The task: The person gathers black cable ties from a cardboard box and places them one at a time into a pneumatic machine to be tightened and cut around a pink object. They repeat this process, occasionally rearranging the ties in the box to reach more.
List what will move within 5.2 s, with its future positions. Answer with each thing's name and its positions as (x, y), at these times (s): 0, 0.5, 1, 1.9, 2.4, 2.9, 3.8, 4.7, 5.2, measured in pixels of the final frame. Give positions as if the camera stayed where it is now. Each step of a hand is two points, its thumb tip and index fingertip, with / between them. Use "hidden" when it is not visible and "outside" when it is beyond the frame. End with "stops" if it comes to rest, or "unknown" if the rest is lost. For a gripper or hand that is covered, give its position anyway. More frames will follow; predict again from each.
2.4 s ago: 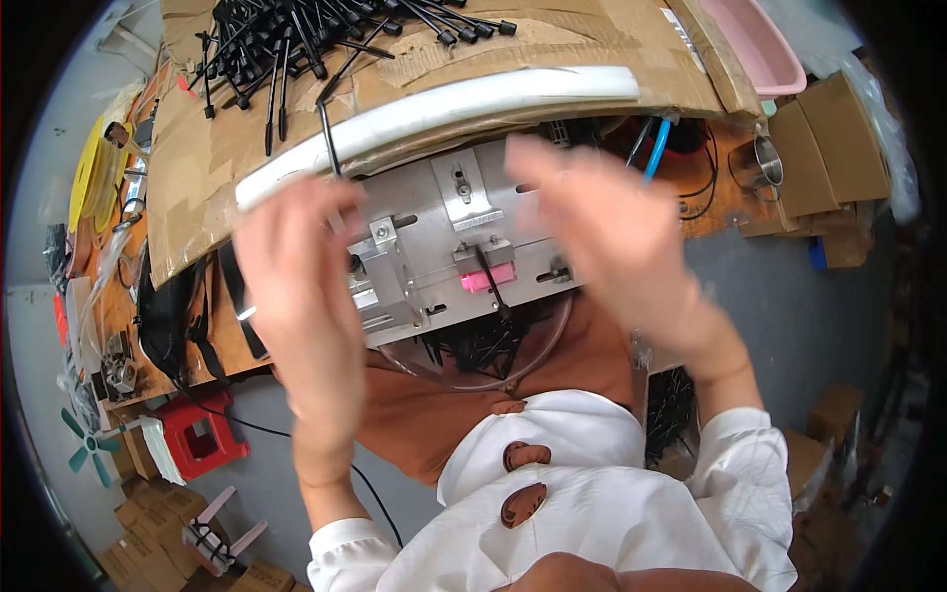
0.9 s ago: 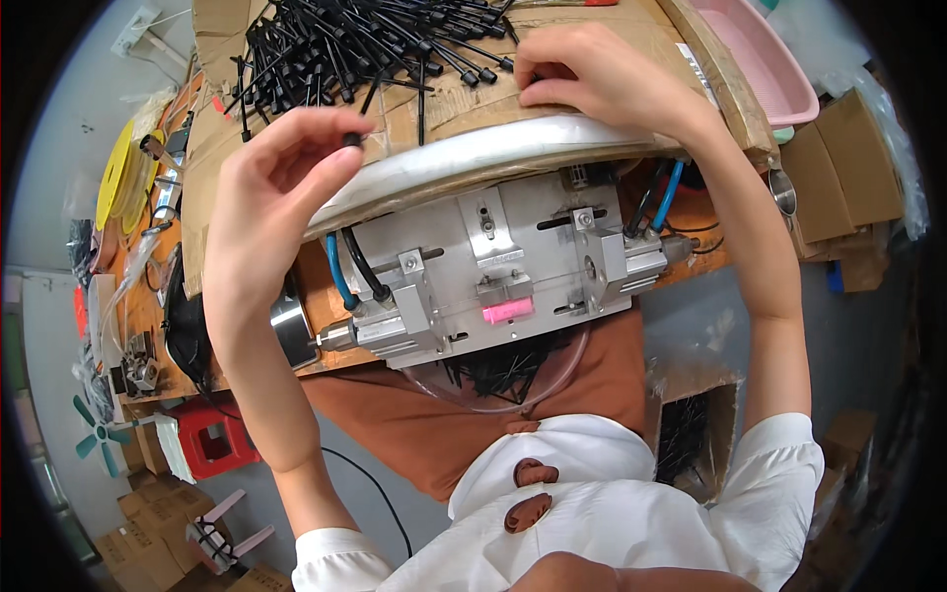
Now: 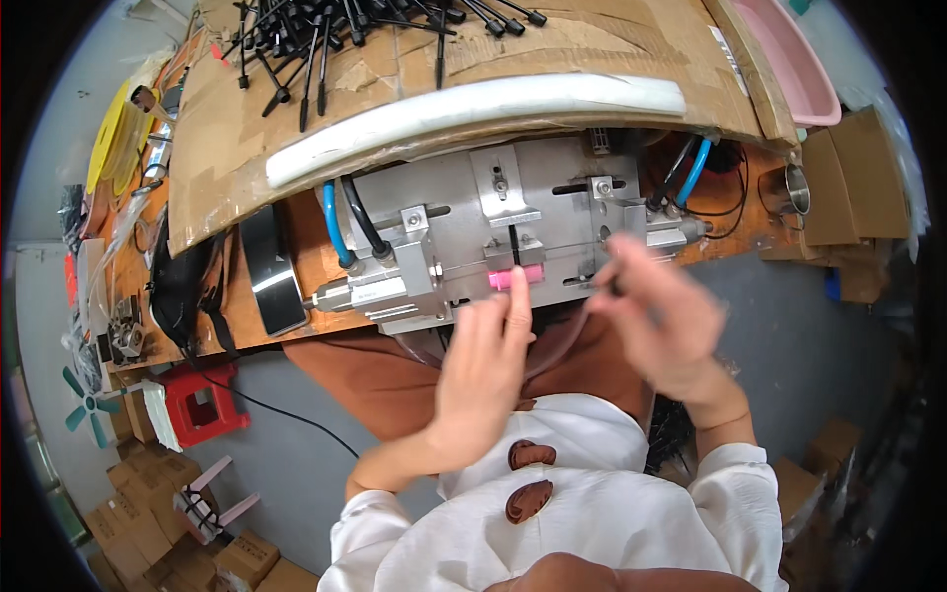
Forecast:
black cable tie: (610, 266) (516, 264) hidden hidden hidden hidden hidden hidden hidden
black cable tie: (287, 84) (290, 77) (485, 247) hidden hidden hidden hidden hidden hidden
black cable tie: hidden hidden (523, 3) (516, 262) hidden hidden hidden hidden hidden
black cable tie: (441, 52) (441, 52) (441, 52) (441, 52) (405, 66) (365, 86) (512, 253) hidden hidden
black cable tie: hidden hidden hidden hidden hidden (527, 2) (739, 79) (515, 259) (520, 273)
black cable tie: hidden hidden hidden hidden hidden hidden hidden (450, 38) (428, 168)
left hand: (497, 328)/(511, 260) (274, 104)/(269, 86) (482, 346)/(491, 286) (489, 368)/(489, 302) (530, 39)/(518, 16) (370, 46)/(385, 38) (516, 334)/(523, 272) (419, 87)/(423, 69) (451, 289)/(445, 201)
right hand: (600, 292)/(618, 233) (524, 336)/(513, 277) (533, 8)/outside (521, 336)/(520, 279) outside (573, 2)/outside (741, 156)/(730, 113) (517, 332)/(517, 276) (563, 15)/outside

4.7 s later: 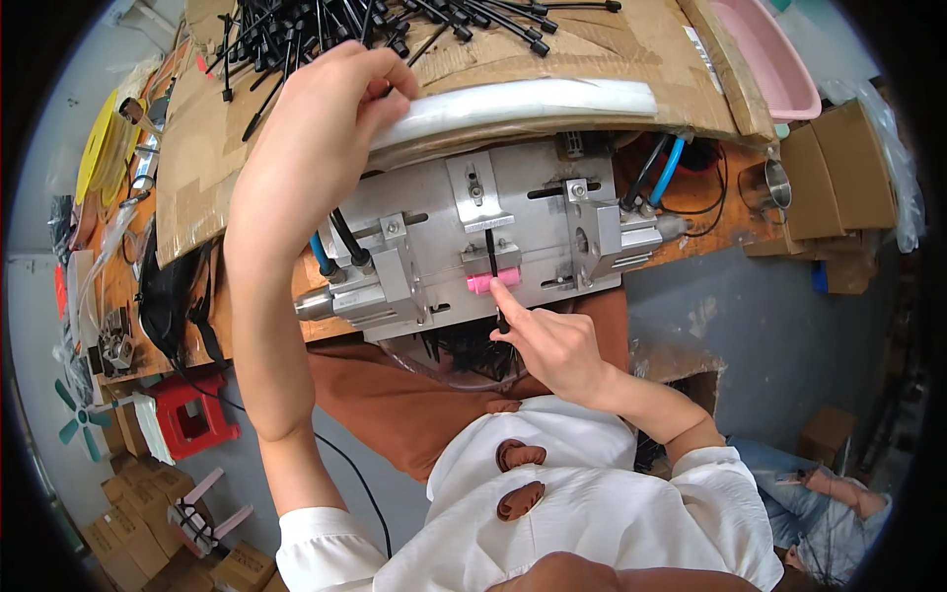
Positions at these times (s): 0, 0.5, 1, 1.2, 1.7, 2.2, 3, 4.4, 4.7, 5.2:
black cable tie: (423, 49) (403, 176) (492, 255) (498, 294) hidden hidden hidden hidden hidden hidden
black cable tie: hidden (500, 12) (658, 81) (542, 256) (492, 263) (549, 290) hidden hidden hidden hidden
black cable tie: hidden hidden hidden hidden (414, 59) (389, 100) (398, 327) hidden hidden hidden
black cable tie: hidden hidden hidden hidden hidden hidden (427, 11) (502, 282) hidden hidden
black cable tie: hidden hidden hidden hidden hidden hidden hidden (410, 102) (492, 264) (496, 275)
left hand: (394, 97)/(398, 80) (429, 293)/(418, 208) (502, 333)/(500, 271) (466, 251)/(464, 183) (394, 56)/(392, 47) (405, 104)/(385, 98) (409, 342)/(390, 299) (393, 212)/(388, 173) (488, 351)/(499, 286) (440, 249)/(451, 179)
right hand: (498, 335)/(495, 279) (534, 21)/outside (624, 209)/(636, 146) (543, 324)/(542, 267) (504, 336)/(492, 284) (547, 144)/(554, 125) (456, 36)/(457, 23) (540, 196)/(549, 123) (555, 27)/(552, 22) (544, 11)/(554, 3)

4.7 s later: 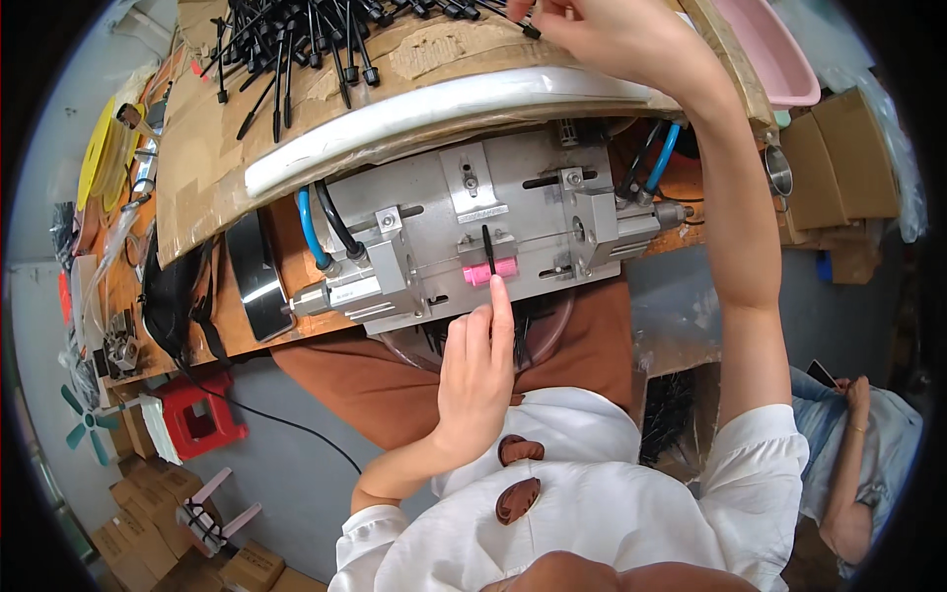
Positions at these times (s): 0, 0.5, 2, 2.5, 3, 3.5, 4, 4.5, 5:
black cable tie: hidden hidden (530, 258) (491, 265) hidden hidden hidden hidden hidden
black cable tie: hidden hidden hidden (413, 86) (487, 245) hidden hidden hidden hidden
black cable tie: hidden hidden (507, 33) (507, 33) (538, 13) (492, 263) (495, 282) hidden hidden
black cable tie: hidden hidden hidden hidden hidden hidden (451, 216) (488, 247) hidden
black cable tie: hidden hidden (560, 22) (560, 22) (560, 22) (560, 22) (560, 22) (681, 56) (488, 254)
left hand: (487, 342)/(495, 277) (435, 241)/(442, 170) (447, 217)/(469, 152) (412, 228)/(421, 138) (503, 320)/(498, 261) (466, 41)/(460, 15) (468, 324)/(472, 253) (495, 323)/(499, 257) (442, 41)/(444, 17)
right hand: (543, 16)/(541, 11) (531, 1)/outside (534, 325)/(532, 268) (522, 289)/(517, 215) (592, 64)/(573, 43) (505, 330)/(497, 283) (585, 63)/(592, 26) (664, 154)/(661, 110) (501, 325)/(491, 273)

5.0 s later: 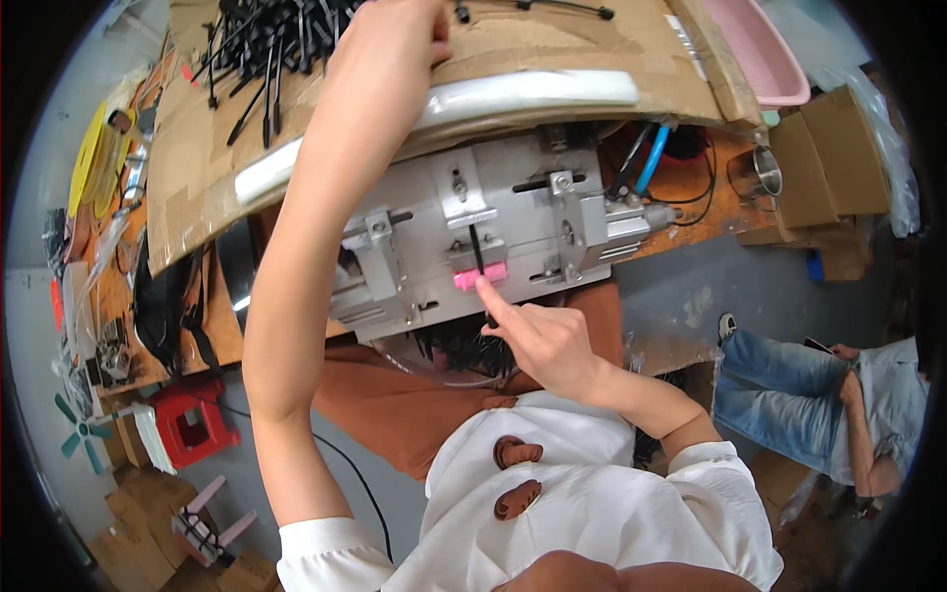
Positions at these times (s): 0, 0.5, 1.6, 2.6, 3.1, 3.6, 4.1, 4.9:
black cable tie: (570, 6) (570, 6) (570, 6) (570, 6) (597, 10) outside (654, 101) (479, 262)
black cable tie: hidden hidden hidden hidden outside (421, 242) (474, 250) hidden
left hand: (431, 46)/(434, 22) (366, 242)/(375, 158) (402, 301)/(393, 228) (426, 335)/(418, 273) (456, 30)/(450, 8) (425, 307)/(440, 246) (477, 336)/(483, 269) (401, 306)/(408, 235)
right hand: (492, 329)/(481, 278) (634, 5)/outside (512, 335)/(493, 281) (496, 330)/(480, 278) (637, 59)/(654, 37) (633, 42)/(618, 16) (621, 221)/(630, 172) (523, 307)/(500, 257)

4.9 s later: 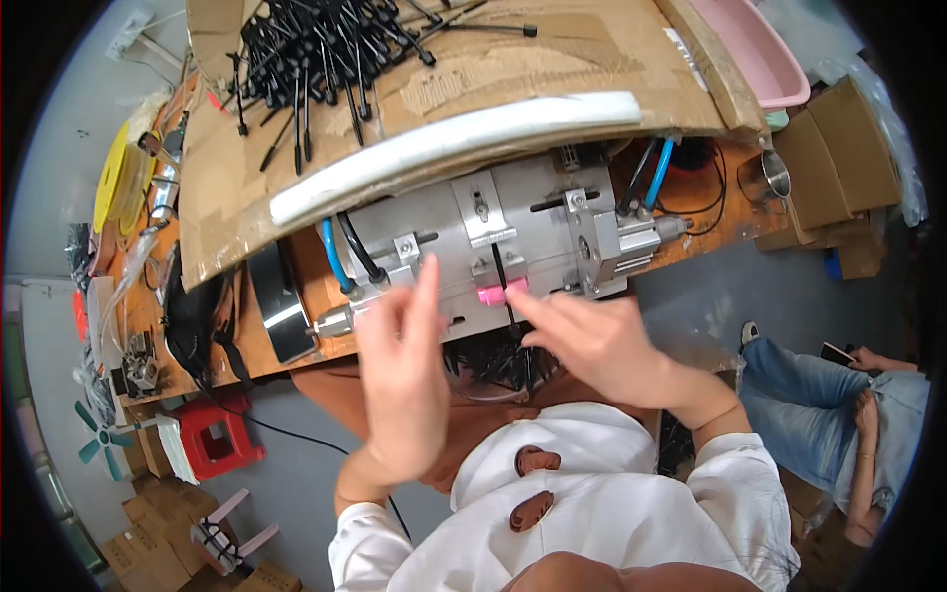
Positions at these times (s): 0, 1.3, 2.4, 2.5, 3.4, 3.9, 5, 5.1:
black cable tie: hidden (665, 13) (502, 278) (502, 276) hidden hidden hidden hidden
black cable tie: (491, 28) (491, 28) (491, 28) (491, 28) (462, 53) (600, 27) (500, 273) (501, 273)
left hand: (429, 321)/(434, 254) (502, 356)/(504, 295) (473, 379)/(459, 319) (476, 379)/(463, 319) (406, 46)/(401, 25) (416, 289)/(391, 210) (483, 378)/(472, 318) (474, 371)/(465, 306)
right hand: (543, 320)/(521, 273) (728, 22)/outside (537, 350)/(516, 305) (533, 352)/(512, 305) (502, 55)/(519, 42) (611, 57)/(592, 41) (516, 344)/(504, 289) (517, 348)/(501, 290)

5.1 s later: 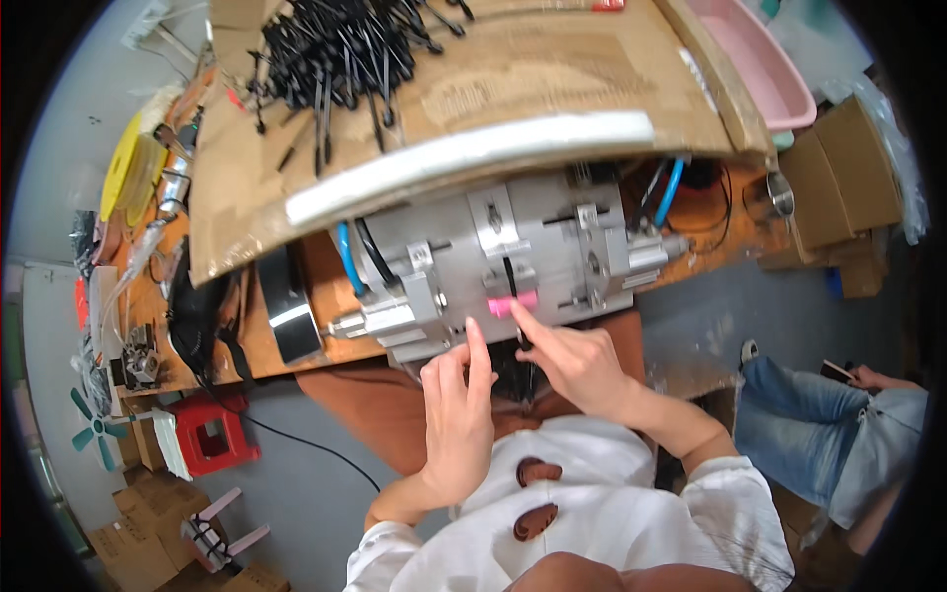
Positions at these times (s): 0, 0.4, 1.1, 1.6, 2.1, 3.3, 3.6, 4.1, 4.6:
black cable tie: hidden hidden (495, 105) (503, 277) (508, 280) hidden hidden hidden hidden
black cable tie: hidden hidden (548, 31) (653, 102) (581, 291) hidden hidden hidden hidden
black cable tie: hidden hidden hidden hidden hidden (394, 86) (407, 78) (426, 49) (400, 139)
bunch of black cable ties: hidden hidden hidden hidden hidden (428, 56) (492, 36) (504, 59) (504, 59)
left hand: (480, 379)/(476, 316) (392, 112)/(392, 91) (446, 182)/(446, 158) (525, 355)/(515, 298) (525, 361)/(513, 299) (393, 102)/(393, 74) (401, 94)/(413, 69) (395, 83)/(413, 62) (392, 229)/(390, 202)
right hand: (524, 359)/(511, 301) (432, 32)/(457, 19) (595, 51)/(581, 31) (692, 148)/(670, 123) (574, 343)/(578, 295) (417, 49)/(467, 67) (552, 66)/(574, 61) (578, 37)/(581, 21) (435, 12)/(432, 4)

